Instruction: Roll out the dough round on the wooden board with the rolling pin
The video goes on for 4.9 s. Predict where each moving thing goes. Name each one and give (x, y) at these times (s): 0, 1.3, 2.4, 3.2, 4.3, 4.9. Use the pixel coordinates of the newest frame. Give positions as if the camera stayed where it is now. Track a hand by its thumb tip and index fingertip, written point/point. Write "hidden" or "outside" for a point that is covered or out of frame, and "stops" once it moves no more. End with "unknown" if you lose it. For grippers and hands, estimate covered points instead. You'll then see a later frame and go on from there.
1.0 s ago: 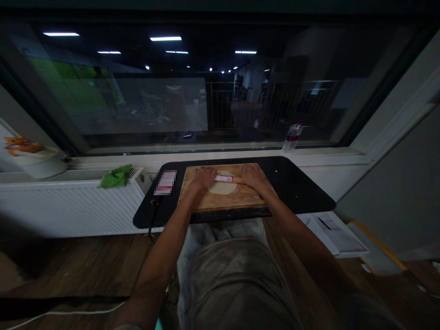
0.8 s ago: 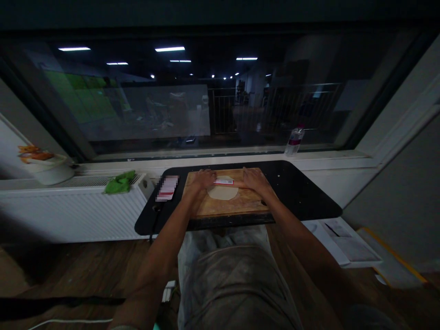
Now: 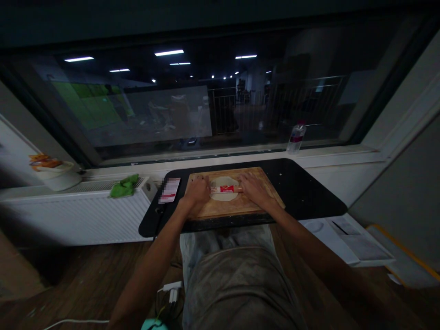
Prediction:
wooden rolling pin with red label: (225, 190) (228, 196) (229, 190) (229, 198) (225, 187) (226, 196)
left hand: (207, 184)/(207, 183) (213, 182)/(213, 190) (213, 177)/(211, 184) (212, 186)/(211, 194) (213, 174)/(210, 179) (213, 185)/(212, 179)
right hand: (242, 182)/(237, 177) (236, 186)/(237, 192) (238, 176)/(239, 182) (237, 185)/(240, 192) (232, 171)/(234, 172) (232, 183)/(233, 175)

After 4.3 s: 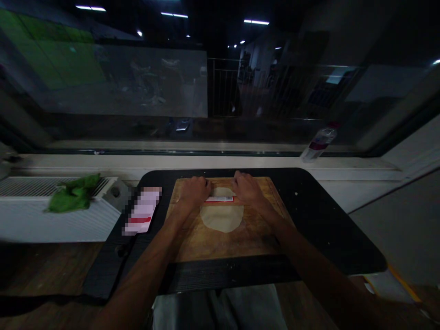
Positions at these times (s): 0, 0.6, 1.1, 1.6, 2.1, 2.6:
wooden rolling pin with red label: (222, 199) (223, 215) (222, 205) (220, 198) (219, 202) (222, 209)
left hand: (208, 181)/(203, 186) (207, 200)/(206, 188) (207, 189)/(206, 178) (208, 182)/(204, 175) (206, 193)/(206, 183) (211, 204)/(207, 190)
right hand: (233, 179)/(234, 179) (232, 199)/(234, 185) (229, 186)/(233, 175) (223, 179)/(232, 170) (227, 192)/(231, 182) (227, 198)/(233, 184)

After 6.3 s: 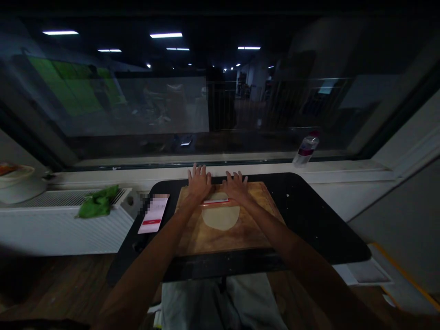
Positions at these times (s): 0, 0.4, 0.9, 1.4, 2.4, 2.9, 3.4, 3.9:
wooden rolling pin with red label: (218, 203) (220, 213) (224, 233) (223, 233) (225, 241) (224, 234) (225, 229) (225, 230)
left hand: (208, 173)/(206, 167) (209, 184)/(205, 178) (205, 213)/(203, 202) (201, 216)/(200, 206) (197, 238)/(202, 224) (199, 231)/(203, 217) (203, 224)/(205, 211) (203, 224)/(206, 212)
right hand: (224, 180)/(226, 172) (225, 190)/(225, 183) (238, 215)/(236, 203) (244, 213)/(239, 205) (247, 230)/(238, 218) (246, 211)/(238, 208) stops

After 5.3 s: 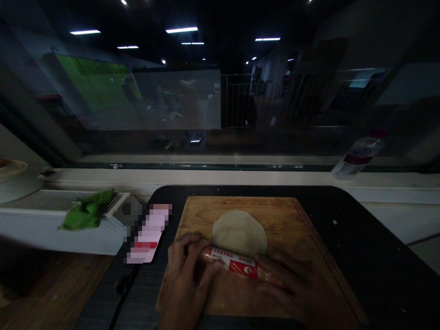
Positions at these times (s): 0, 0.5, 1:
wooden rolling pin with red label: (239, 265) (264, 254) (270, 251)
right hand: (265, 276)/(251, 272) (301, 290)/(281, 275) (313, 295)/(297, 284)

